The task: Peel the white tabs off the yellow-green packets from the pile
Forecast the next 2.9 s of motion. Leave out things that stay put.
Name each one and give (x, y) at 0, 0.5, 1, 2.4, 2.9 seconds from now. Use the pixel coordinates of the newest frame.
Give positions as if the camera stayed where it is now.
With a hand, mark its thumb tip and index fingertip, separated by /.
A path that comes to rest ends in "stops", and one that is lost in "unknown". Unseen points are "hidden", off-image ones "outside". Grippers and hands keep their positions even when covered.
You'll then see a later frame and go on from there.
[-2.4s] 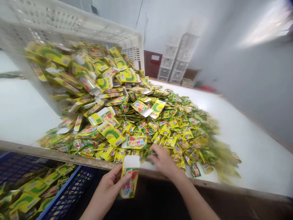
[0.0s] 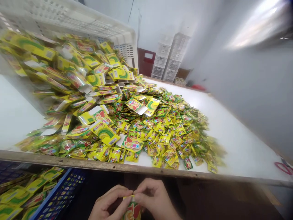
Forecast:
yellow-green carton with white flap: (133, 209) (133, 212) (133, 215) hidden hidden
yellow-green carton with white flap: (130, 144) (130, 144) (130, 144) (130, 144) (137, 145)

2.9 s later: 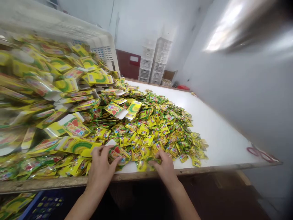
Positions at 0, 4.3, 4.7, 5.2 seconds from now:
small green sachets: hidden (106, 181) (127, 183) (128, 185)
right hand: (153, 160)/(156, 158) (120, 169)/(107, 170) (119, 192)/(123, 186) (130, 186)/(128, 188)

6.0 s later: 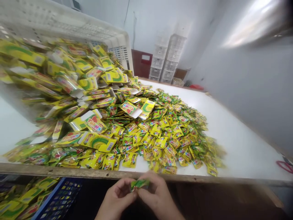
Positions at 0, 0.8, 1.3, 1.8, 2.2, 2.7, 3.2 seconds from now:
yellow-green carton with white flap: (94, 123) (94, 123) (94, 123) (94, 123) (94, 123) (94, 123) (104, 154)
small green sachets: (140, 185) (151, 164) (147, 168) (136, 161) (134, 158) (140, 160) (145, 161)
left hand: (141, 191)/(139, 186) (128, 158)/(126, 153) (132, 159)/(130, 155) (129, 161)/(131, 157) (126, 163)/(127, 155) (107, 142)/(94, 134) (102, 155)/(87, 144)
right hand: (141, 192)/(140, 188) (151, 166)/(148, 162) (148, 170)/(144, 168) (139, 159)/(142, 165) (137, 162)/(137, 162) unknown

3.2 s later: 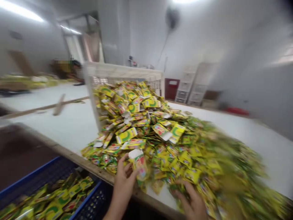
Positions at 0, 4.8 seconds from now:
yellow-green carton with white flap: (140, 166) outside
left hand: (141, 166)/(130, 153) outside
right hand: (177, 188)/(175, 183) outside

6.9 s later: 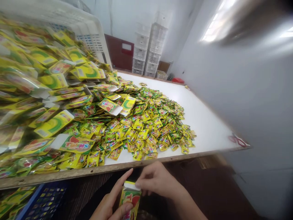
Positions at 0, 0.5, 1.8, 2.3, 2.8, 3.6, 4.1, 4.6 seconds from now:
yellow-green carton with white flap: (130, 201) (119, 211) hidden hidden hidden hidden hidden hidden
yellow-green carton with white flap: hidden hidden hidden hidden (127, 120) (142, 137) (139, 145) (107, 138)
handful of green sachets: hidden hidden (149, 90) (142, 94) (115, 134) (124, 132) stops
left hand: (131, 199)/(131, 171) (119, 190)/(129, 183) unknown
right hand: (135, 187)/(136, 188) (126, 190)/(127, 193) (149, 93)/(156, 86) (145, 87)/(146, 87) (123, 134)/(116, 124) (153, 136)/(148, 128) (139, 145)/(142, 135) (116, 134)/(120, 133)

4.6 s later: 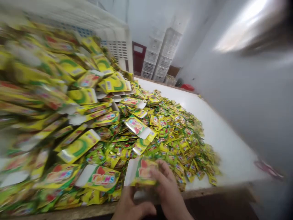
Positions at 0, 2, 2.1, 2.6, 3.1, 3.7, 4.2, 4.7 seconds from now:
yellow-green carton with white flap: (143, 172) (154, 183) (153, 183) (153, 182) (152, 187) (151, 185) (154, 190) (150, 185)
small yellow sachet: hidden (178, 159) (174, 156) (174, 163) (159, 177) hidden hidden hidden
left hand: (151, 205)/(145, 172) (153, 189)/(151, 173) (152, 189)/(148, 174) (150, 187)/(148, 173) (153, 191)/(152, 177) (152, 190)/(150, 177) (150, 187)/(152, 177) (145, 188)/(137, 169)
right hand: (155, 169)/(156, 163) (179, 163)/(178, 158) (173, 159)/(171, 153) (176, 167)/(175, 159) (165, 182)/(162, 185) (153, 201)/(152, 190) (161, 187)/(159, 182) (154, 177)/(154, 176)

